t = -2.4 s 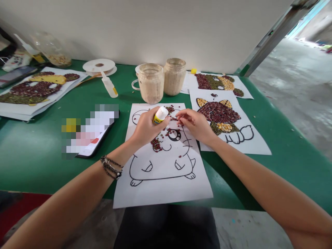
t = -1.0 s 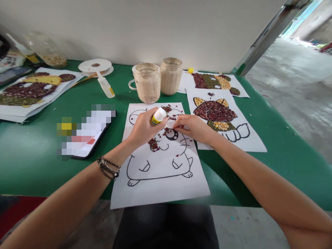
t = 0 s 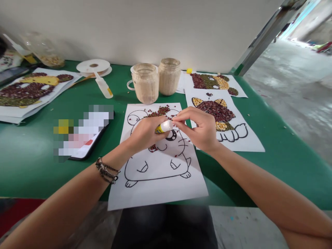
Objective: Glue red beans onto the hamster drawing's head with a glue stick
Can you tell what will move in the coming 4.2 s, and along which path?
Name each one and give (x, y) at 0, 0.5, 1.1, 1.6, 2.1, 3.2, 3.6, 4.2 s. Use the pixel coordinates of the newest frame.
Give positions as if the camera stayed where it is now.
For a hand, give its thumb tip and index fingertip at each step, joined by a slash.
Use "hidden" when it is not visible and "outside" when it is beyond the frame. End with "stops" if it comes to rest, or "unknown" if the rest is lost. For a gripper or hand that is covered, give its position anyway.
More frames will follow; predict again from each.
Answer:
yellow and white glue stick: (164, 127) (164, 129) (163, 126) (162, 123) (162, 124) (163, 126) (163, 126) (157, 117)
small red bean: (173, 122) (171, 123) (170, 122) (172, 125) (225, 125) (218, 132) (219, 132) hidden
left hand: (168, 131)/(163, 131) (170, 132)/(166, 132) (168, 130)/(162, 131) (164, 129)/(159, 128) (165, 128)/(161, 127) (167, 130)/(161, 129) (166, 130)/(161, 129) (161, 120)/(156, 123)
right hand: (175, 122)/(173, 125) (174, 122)/(170, 124) (177, 124)/(171, 129) (172, 127)/(172, 130) (226, 125)/(224, 126) (220, 132)/(220, 135) (221, 132)/(219, 136) (215, 127)/(208, 129)

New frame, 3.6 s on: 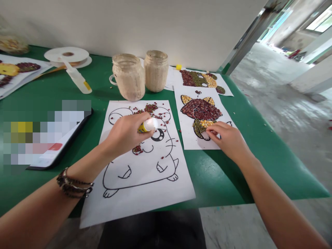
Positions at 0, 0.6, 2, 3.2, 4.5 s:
yellow and white glue stick: (148, 125) (140, 116) (149, 127) stops
left hand: (152, 129)/(146, 129) (146, 119)/(139, 123) (152, 132)/(148, 132) (152, 130)/(147, 130) (154, 131)/(149, 132)
right hand: (208, 131)/(206, 135) (203, 126)/(196, 128) (160, 122)/(157, 125) (165, 121)/(162, 121) (163, 113)/(167, 113)

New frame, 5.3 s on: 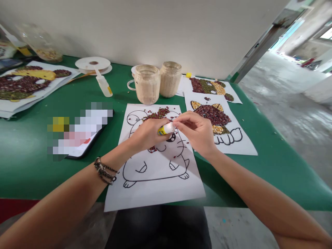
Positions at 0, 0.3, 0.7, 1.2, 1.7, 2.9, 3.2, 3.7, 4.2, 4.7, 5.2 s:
yellow and white glue stick: (166, 129) (165, 128) (163, 126) (163, 125) (162, 124) (164, 126) (164, 126) (164, 126) (154, 116) (147, 111) (152, 112)
small red bean: (173, 123) (172, 124) (171, 122) (171, 122) (189, 116) (217, 132) (217, 133) (217, 133) hidden hidden hidden
left hand: (169, 134)/(165, 134) (171, 133)/(167, 133) (169, 131)/(165, 131) (169, 131)/(166, 132) (170, 130)/(164, 132) (171, 131)/(165, 133) (171, 132)/(164, 134) (171, 132)/(165, 134) (166, 120)/(160, 123) (160, 112)/(155, 115) (163, 115)/(158, 118)
right hand: (174, 124)/(174, 125) (177, 127)/(170, 126) (176, 131)/(167, 126) (174, 128)/(170, 124) (198, 120)/(192, 118) (218, 134)/(218, 138) (216, 134)/(219, 135) (217, 133)/(218, 135) (218, 125)/(215, 129) (163, 127)/(171, 128) (169, 130)/(176, 133)

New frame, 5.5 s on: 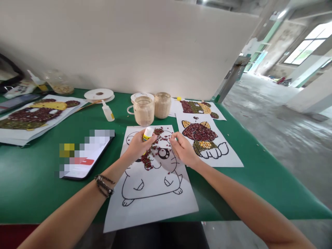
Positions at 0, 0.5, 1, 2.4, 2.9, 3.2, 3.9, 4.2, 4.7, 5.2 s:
right hand: (169, 139)/(172, 144) (169, 139)/(173, 151) (167, 141)/(174, 151) (172, 137)/(177, 153) (179, 130)/(180, 143) (172, 138)/(173, 135) (174, 134)/(177, 140) (177, 130)/(180, 141) (169, 141)/(174, 141) (175, 131)/(179, 143)

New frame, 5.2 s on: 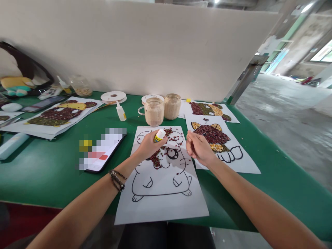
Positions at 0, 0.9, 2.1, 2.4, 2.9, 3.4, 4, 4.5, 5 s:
right hand: (186, 131)/(189, 144) (183, 135)/(187, 145) (184, 136)/(189, 146) (183, 138)/(185, 142) (188, 130)/(190, 142) (184, 137)/(188, 144) (192, 129)/(193, 141) (183, 136)/(187, 142) (181, 138)/(188, 142)

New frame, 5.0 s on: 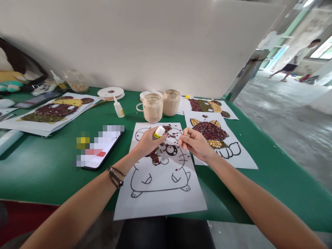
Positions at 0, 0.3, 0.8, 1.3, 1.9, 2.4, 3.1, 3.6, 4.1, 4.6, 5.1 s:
yellow and white glue stick: (159, 133) (159, 133) (157, 132) (156, 131) (156, 132) (163, 139) stops
small red bean: hidden hidden hidden hidden (165, 140) (169, 139) (169, 137) (170, 138) (203, 134) (212, 151) (211, 152)
left hand: (167, 136)/(163, 138) (167, 136)/(162, 139) (165, 133)/(161, 137) (163, 133)/(160, 136) (164, 134)/(160, 137) (168, 143)/(163, 144) (167, 143)/(163, 144) (170, 143)/(167, 145) stops
right hand: (180, 135)/(187, 139) (190, 124)/(194, 136) (177, 136)/(178, 142) (166, 141)/(164, 141) (166, 141)/(166, 142) (171, 140)/(169, 141) (171, 141)/(167, 141) (172, 140)/(169, 141) (205, 137)/(202, 138) (212, 152)/(212, 156) (212, 152)/(212, 156)

